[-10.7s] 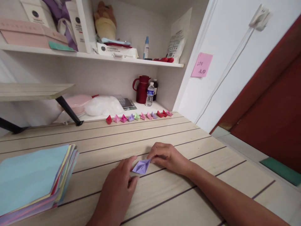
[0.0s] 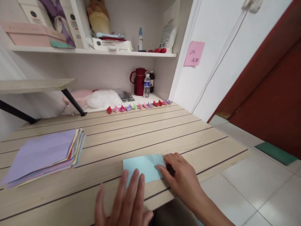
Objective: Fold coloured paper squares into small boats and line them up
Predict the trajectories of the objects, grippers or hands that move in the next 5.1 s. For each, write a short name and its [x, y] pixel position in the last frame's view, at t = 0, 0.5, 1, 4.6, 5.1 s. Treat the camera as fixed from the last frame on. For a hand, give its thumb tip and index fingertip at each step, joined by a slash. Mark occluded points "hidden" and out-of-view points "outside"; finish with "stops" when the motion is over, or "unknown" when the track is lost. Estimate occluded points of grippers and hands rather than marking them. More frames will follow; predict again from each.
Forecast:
light blue paper square: [143, 168] [143, 179] [139, 185] [151, 185] [150, 188]
right hand: [159, 165]/[167, 172] [166, 224]/[152, 183] [157, 181]/[156, 181] [133, 183]/[133, 178] [170, 222]/[149, 185]

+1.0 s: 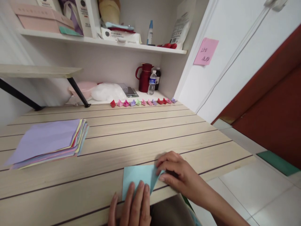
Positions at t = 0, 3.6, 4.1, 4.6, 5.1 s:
light blue paper square: [140, 178] [152, 179] [151, 182] [152, 185] [144, 177]
right hand: [158, 176]/[158, 176] [133, 175]/[134, 171] [169, 217]/[150, 179] [168, 201]/[158, 190] [153, 166]/[157, 168]

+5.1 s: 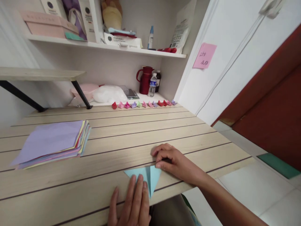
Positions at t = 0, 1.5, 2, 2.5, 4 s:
light blue paper square: [146, 178] hidden [148, 189] hidden [137, 138]
right hand: [155, 167]/[158, 169] [166, 210]/[159, 172] [166, 200]/[158, 178] [160, 157]/[153, 156] [139, 124]/[131, 121]

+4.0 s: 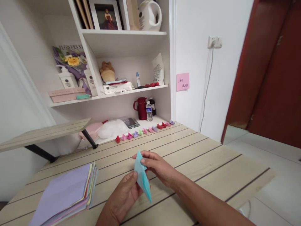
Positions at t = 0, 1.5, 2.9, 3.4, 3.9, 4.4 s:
light blue paper square: [142, 176] [143, 168] [145, 171] [154, 192] [159, 209] [163, 216]
left hand: [138, 172]/[144, 176] [137, 167]/[139, 172] [138, 167]/[140, 174] [137, 195]/[138, 193] [135, 213]/[151, 189] [140, 217]/[156, 202]
right hand: [140, 161]/[133, 159] [141, 167]/[144, 163] [139, 169]/[143, 166] [156, 186]/[153, 181] [162, 197]/[157, 193] [179, 204]/[160, 191]

